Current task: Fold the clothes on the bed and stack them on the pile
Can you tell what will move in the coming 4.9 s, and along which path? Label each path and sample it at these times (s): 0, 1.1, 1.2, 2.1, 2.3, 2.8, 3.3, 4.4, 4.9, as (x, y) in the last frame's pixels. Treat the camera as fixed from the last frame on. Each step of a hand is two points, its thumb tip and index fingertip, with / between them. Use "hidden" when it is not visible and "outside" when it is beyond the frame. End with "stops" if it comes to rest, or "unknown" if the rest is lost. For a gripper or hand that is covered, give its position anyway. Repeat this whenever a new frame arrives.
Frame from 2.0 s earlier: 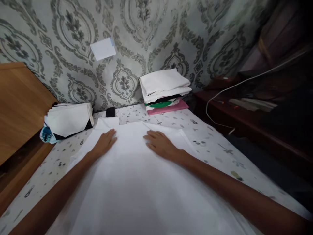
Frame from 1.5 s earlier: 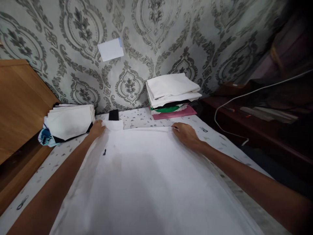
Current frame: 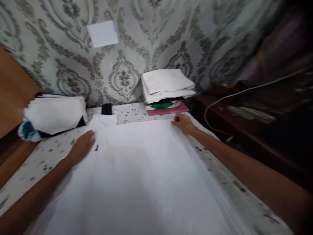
white T-shirt: (137, 176) (141, 174) (138, 176) (136, 197) (138, 198) (135, 199) (137, 202) (126, 208) (130, 199)
left hand: (94, 140)/(95, 134) (97, 117)/(95, 117) (93, 116)/(91, 115) (58, 179)/(57, 180) (70, 173)/(73, 174) (85, 202)/(94, 199) (71, 147)/(67, 148) (88, 190)/(87, 190) unknown
right hand: (173, 123)/(173, 123) (172, 122)/(171, 121) (172, 122)/(171, 121) (187, 144)/(184, 145) (192, 144)/(183, 146) (172, 148)/(168, 149) (109, 189)/(99, 182) (166, 161)/(160, 157) (196, 153)/(191, 153)

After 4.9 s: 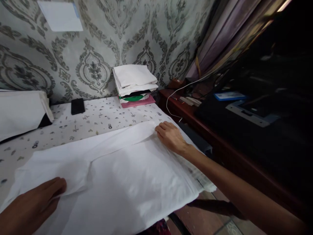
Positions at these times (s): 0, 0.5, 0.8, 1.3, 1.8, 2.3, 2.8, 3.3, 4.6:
white T-shirt: (110, 180) (109, 181) (112, 178) (122, 178) (120, 177) (109, 161) (112, 154) stops
right hand: (158, 131)/(155, 133) (131, 132)/(128, 130) (146, 133)/(144, 123) (147, 125)/(147, 122) (148, 122)/(152, 123) (149, 102)/(151, 103) (139, 105)/(139, 104) (119, 118)/(119, 120) (134, 115)/(133, 110)

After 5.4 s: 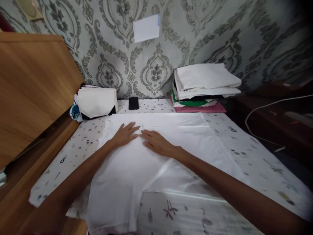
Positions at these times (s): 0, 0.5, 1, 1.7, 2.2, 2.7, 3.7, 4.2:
white T-shirt: (156, 157) (156, 157) (156, 157) (152, 149) (160, 138) (157, 139) (158, 138) (158, 136)
left hand: (138, 134)/(139, 127) (110, 145)/(112, 136) (95, 220)/(110, 202) (94, 221)/(115, 213) (123, 124)/(121, 123) (125, 124)/(124, 122) (133, 120)/(129, 121) (134, 114)/(131, 114)
right hand: (144, 142)/(138, 136) (210, 190)/(201, 169) (259, 212)/(238, 194) (257, 207)/(240, 195) (233, 150)/(229, 149) unknown

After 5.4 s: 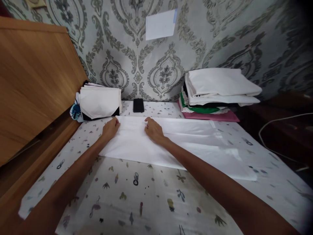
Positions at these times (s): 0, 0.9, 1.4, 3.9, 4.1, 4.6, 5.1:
white T-shirt: (169, 142) (171, 142) (168, 145) (149, 142) (149, 142) (168, 145) (170, 143)
left hand: (117, 123)/(117, 123) (105, 152)/(101, 153) (104, 151)/(103, 149) unknown
right hand: (148, 126)/(144, 121) (119, 134)/(118, 127) (116, 157)/(117, 153) (262, 171)/(254, 164) (259, 178)/(257, 176) (261, 177)/(259, 178) (253, 173)/(256, 171)

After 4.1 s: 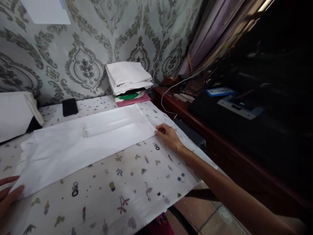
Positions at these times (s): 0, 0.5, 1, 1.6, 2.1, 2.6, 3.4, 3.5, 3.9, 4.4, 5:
white T-shirt: (92, 140) (103, 136) (107, 133) (99, 138) (97, 136) (97, 136) (97, 136) (97, 136) (97, 136) (102, 135) (93, 136)
right hand: (156, 131)/(156, 130) (157, 130)/(158, 131) (155, 129)/(157, 128) (53, 168)/(44, 162) (52, 176)/(44, 165) (70, 152)/(71, 140) (90, 142)/(88, 129) (111, 135)/(110, 124) (145, 124)/(145, 117) (155, 129)/(157, 129) (134, 131)/(133, 131)

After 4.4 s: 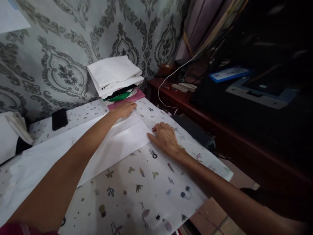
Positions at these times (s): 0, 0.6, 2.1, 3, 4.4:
white T-shirt: (86, 151) (72, 157) (62, 164) (62, 164) (81, 154)
left hand: (129, 109)/(136, 109) (99, 109)/(106, 109) (93, 155)/(88, 137) (80, 136)/(81, 127) (100, 109)/(101, 106)
right hand: (150, 133)/(153, 132) (120, 142)/(120, 142) (87, 131)/(87, 125) (75, 204)/(68, 192) (111, 151)/(122, 154)

